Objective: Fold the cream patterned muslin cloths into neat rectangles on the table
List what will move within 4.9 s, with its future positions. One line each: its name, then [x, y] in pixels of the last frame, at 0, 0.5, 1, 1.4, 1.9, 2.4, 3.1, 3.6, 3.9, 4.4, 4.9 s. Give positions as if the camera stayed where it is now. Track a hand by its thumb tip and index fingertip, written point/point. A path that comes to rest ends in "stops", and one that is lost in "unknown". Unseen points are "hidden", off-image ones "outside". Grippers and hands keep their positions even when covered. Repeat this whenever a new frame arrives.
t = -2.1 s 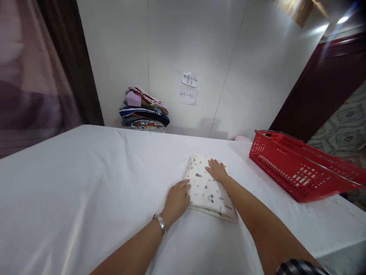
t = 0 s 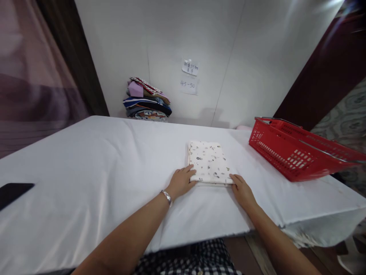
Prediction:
left hand: [196, 182]/[197, 173] [197, 185]/[197, 172] [192, 168]/[187, 162] [204, 178]/[202, 179] [188, 150]/[186, 150] [185, 149]/[184, 149] [184, 163]/[183, 160] [186, 162]/[194, 162] [188, 168]/[193, 163] [191, 177]/[195, 173] [193, 166]/[191, 171]
right hand: [234, 184]/[229, 175] [214, 188]/[211, 175] [227, 172]/[229, 166] [232, 165]/[231, 159] [209, 188]/[205, 178] [207, 192]/[204, 178] [233, 184]/[226, 175] [230, 183]/[224, 174] [233, 183]/[227, 175] [239, 184]/[232, 177] [209, 182]/[206, 171]

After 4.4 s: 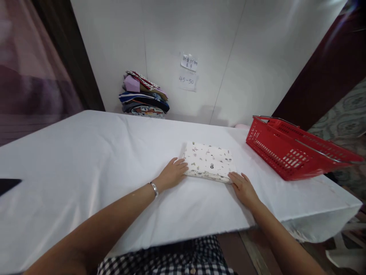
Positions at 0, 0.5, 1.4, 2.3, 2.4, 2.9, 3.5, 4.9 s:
left hand: [185, 175]/[190, 171] [188, 164]/[186, 169] [190, 149]/[188, 146] [194, 153]/[193, 149] [194, 153]/[194, 149] [194, 153]/[194, 149] [193, 153]/[193, 149] [197, 149]/[194, 144]
right hand: [234, 183]/[227, 175] [204, 180]/[201, 169] [201, 184]/[198, 171] [236, 173]/[236, 178] [234, 171]/[235, 177] [232, 176]/[237, 179] [223, 165]/[225, 155] [216, 153]/[219, 148]

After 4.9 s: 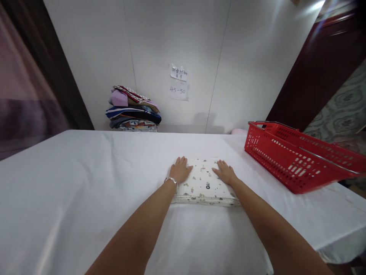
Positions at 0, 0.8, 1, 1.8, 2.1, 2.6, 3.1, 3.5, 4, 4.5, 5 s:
left hand: [191, 166]/[188, 159] [179, 173]/[179, 167] [171, 177]/[173, 175] [170, 195]/[172, 198] [170, 194]/[172, 197] [168, 196]/[172, 197] [170, 199]/[172, 197] [172, 199]/[172, 198] [171, 199]/[172, 198] stops
right hand: [213, 168]/[216, 161] [214, 168]/[217, 162] [215, 169]/[217, 162] [175, 196]/[179, 200] [176, 192]/[175, 196] [175, 199]/[173, 197] [176, 198]/[174, 196] [176, 198]/[174, 197] [176, 196]/[173, 197] [178, 197]/[175, 197] [174, 201]/[174, 198]

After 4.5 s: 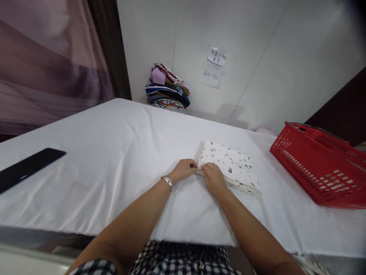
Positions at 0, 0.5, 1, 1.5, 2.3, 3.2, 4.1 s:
left hand: [195, 170]/[198, 170] [195, 170]/[196, 171] [195, 167]/[197, 168] [198, 165]/[197, 160] [216, 181]/[214, 177] [201, 151]/[203, 145] [200, 149]/[204, 147]
right hand: [204, 170]/[200, 169] [199, 172]/[199, 170] [200, 171]/[198, 172] [220, 186]/[214, 175] [261, 180]/[254, 172] [218, 190]/[215, 178] [218, 189]/[214, 179]

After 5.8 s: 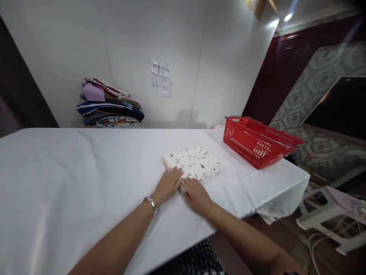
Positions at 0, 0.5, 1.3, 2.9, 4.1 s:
folded cream patterned muslin cloth: [193, 163] [193, 165] [194, 164] [197, 164] [171, 159]
left hand: [181, 180]/[184, 174] [185, 182]/[188, 175] [189, 188]/[192, 182] [168, 166]/[169, 157] [149, 176]/[157, 169]
right hand: [186, 194]/[180, 184] [225, 169]/[222, 167] [225, 168]/[223, 168] [215, 156]/[217, 153] [178, 178]/[176, 179]

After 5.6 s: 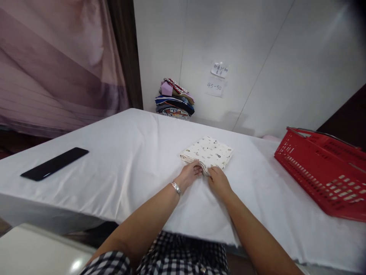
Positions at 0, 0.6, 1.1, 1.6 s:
folded cream patterned muslin cloth: [208, 154] [200, 157] [195, 159] [202, 168]
left hand: [199, 160]/[201, 165] [185, 154]/[184, 156] [180, 153]/[181, 155] [180, 142]/[178, 144]
right hand: [211, 176]/[205, 172] [189, 168]/[187, 166] [198, 147]/[201, 143] [217, 159]/[222, 163]

